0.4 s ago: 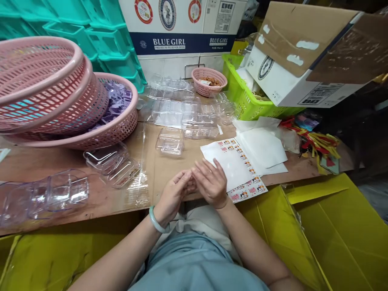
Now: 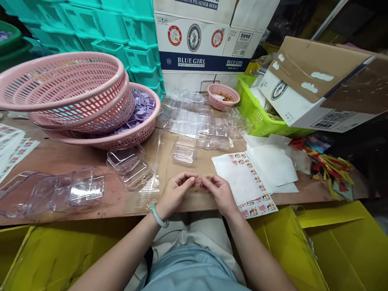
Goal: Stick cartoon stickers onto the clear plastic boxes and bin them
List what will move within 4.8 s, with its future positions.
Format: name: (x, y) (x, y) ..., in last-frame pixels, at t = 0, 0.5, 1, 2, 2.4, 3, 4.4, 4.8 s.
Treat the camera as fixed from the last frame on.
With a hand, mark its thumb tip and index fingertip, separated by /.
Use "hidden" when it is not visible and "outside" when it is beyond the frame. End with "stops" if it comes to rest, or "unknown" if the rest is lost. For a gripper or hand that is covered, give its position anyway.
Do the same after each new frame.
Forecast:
small clear plastic box: (184, 152) (180, 158) (174, 175) (186, 185) (188, 193) stops
small clear plastic box: (184, 148) (181, 154) (178, 169) (192, 161) stops
pink cartoon sticker: (198, 181) (218, 159) (195, 146) (211, 160) (206, 158) (190, 196) (187, 197) (187, 197)
left hand: (194, 178)/(194, 173) (189, 165)/(173, 141) (178, 192)/(168, 168) (182, 194)/(183, 171) (183, 201)/(183, 183) (182, 208)/(183, 184) (183, 203)/(183, 186) (185, 198)/(183, 187)
right hand: (205, 182)/(205, 172) (208, 176)/(220, 157) (189, 168)/(197, 147) (196, 183)/(217, 157) (193, 183)/(210, 159) (196, 193)/(197, 195) (189, 194)/(191, 197) (194, 196)/(191, 195)

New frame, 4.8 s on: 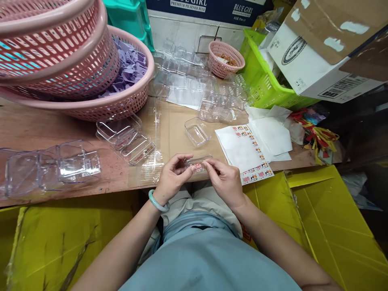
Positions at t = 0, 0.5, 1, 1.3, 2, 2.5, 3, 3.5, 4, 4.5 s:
partly used white sticker sheet: (239, 149) (239, 149) (239, 149) (239, 149) (239, 149) (242, 147) (225, 171) (216, 174) (217, 171) (223, 174)
small clear plastic box: (198, 165) (197, 166) (200, 165) (193, 169) (150, 118) (162, 112) (167, 118) stops
small clear plastic box: (198, 132) (198, 132) (198, 132) (198, 132) (198, 131) (186, 142) stops
pink cartoon sticker: (198, 167) (199, 168) (202, 167) (195, 175) hidden hidden hidden hidden hidden hidden
left hand: (196, 167)/(192, 158) (196, 168)/(193, 158) (195, 169)/(191, 159) (189, 176)/(186, 166) (171, 130)/(174, 123) (192, 139)/(190, 121) unknown
right hand: (205, 165)/(201, 164) (206, 166)/(203, 163) (209, 163)/(215, 152) (203, 163)/(201, 152) (199, 142)/(213, 123) (222, 176)/(229, 147) (226, 191)/(223, 176) (224, 168)/(231, 148) (231, 167)/(235, 152) (251, 154)/(246, 150)

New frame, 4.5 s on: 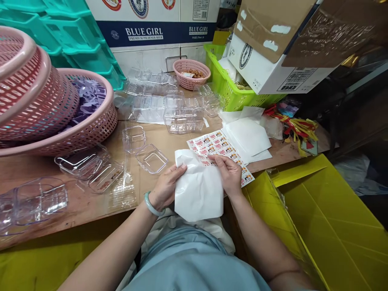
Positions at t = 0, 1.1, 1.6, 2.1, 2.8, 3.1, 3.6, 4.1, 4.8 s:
partly used white sticker sheet: (198, 185) (216, 153) stops
small clear plastic box: (152, 160) (152, 160) (152, 160) (154, 170) (157, 179) (161, 174) (160, 179) stops
pink cartoon sticker: (207, 161) hidden (178, 161) (175, 140) (169, 143) (164, 161) (154, 180) stops
left hand: (190, 167)/(193, 166) (195, 155)/(197, 150) (166, 168)/(170, 162) (145, 171)/(137, 162) (146, 183)/(149, 166) (152, 188)/(151, 165) (154, 193)/(154, 167) stops
right hand: (213, 162)/(209, 158) (213, 157)/(210, 149) (188, 156)/(188, 157) (167, 161)/(174, 138) (166, 173)/(169, 148) (169, 168)/(171, 161) (157, 177)/(164, 178) (154, 179)/(162, 179) (154, 179)/(162, 181)

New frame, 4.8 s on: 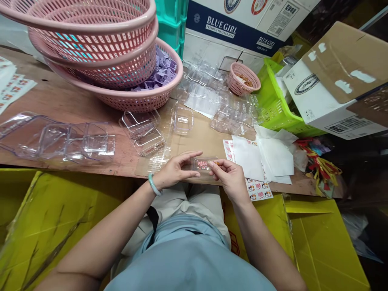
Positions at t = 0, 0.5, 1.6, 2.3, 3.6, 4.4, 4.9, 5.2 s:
right hand: (209, 163)/(209, 167) (208, 163)/(208, 168) (209, 163)/(209, 165) (207, 161)/(207, 164) (202, 172)/(199, 172) (206, 161)/(207, 163) stops

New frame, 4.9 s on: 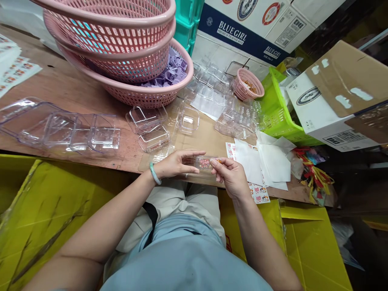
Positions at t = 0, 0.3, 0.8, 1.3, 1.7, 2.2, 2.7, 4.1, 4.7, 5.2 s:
small clear plastic box: (188, 122) (188, 122) (188, 122) (188, 122) (188, 122) (188, 122) (188, 122) (189, 120) (216, 155) (206, 142)
small clear plastic box: (206, 164) (206, 164) (206, 164) (206, 164) (207, 162) (209, 163) (209, 163) (173, 150) (181, 154) (170, 153)
pink cartoon sticker: hidden hidden hidden hidden hidden hidden hidden hidden (220, 154) (214, 141)
pink cartoon sticker: (206, 163) (206, 163) (206, 163) (207, 164) (207, 165) (209, 166) (213, 164) (176, 153) hidden hidden
left hand: (199, 172)/(206, 153) (199, 172)/(206, 153) (200, 173)/(206, 153) (207, 163)/(206, 155) (206, 164)/(205, 156) (206, 165)/(206, 156) (205, 165)/(205, 157) (171, 161)/(175, 148) (221, 158)/(219, 145) (201, 162)/(210, 144)
right hand: (212, 161)/(212, 165) (212, 161)/(212, 165) (211, 161)/(211, 165) (213, 161)/(211, 165) (214, 163)/(211, 165) (214, 163)/(215, 167) (211, 163)/(217, 156) (189, 134)/(189, 123) (218, 175)/(215, 163) (219, 146)/(218, 132)

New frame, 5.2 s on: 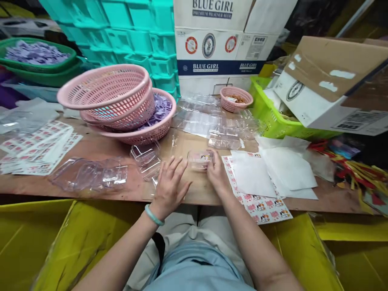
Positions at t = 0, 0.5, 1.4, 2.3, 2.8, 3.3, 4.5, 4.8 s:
partly used white sticker sheet: (252, 173) (252, 173) (252, 173) (249, 176) (238, 202) (233, 210) (239, 210) (246, 208)
small clear plastic box: (200, 160) (173, 152) stops
stack of clear plastic boxes: (224, 139) (224, 139) (217, 153) (210, 160) stops
left hand: (188, 182)/(190, 164) (171, 180)/(177, 169) (217, 149)/(210, 145) (241, 184)/(241, 182) (240, 180)/(241, 178) (232, 191)/(237, 180) (246, 187)/(241, 173) (251, 185)/(245, 170)
right hand: (209, 162)/(205, 150) (203, 158)/(204, 143) (225, 170)/(218, 163) (252, 193)/(247, 182) (247, 234)/(238, 219) (237, 193)/(239, 179) (250, 192)/(245, 183) (267, 189)/(262, 182)

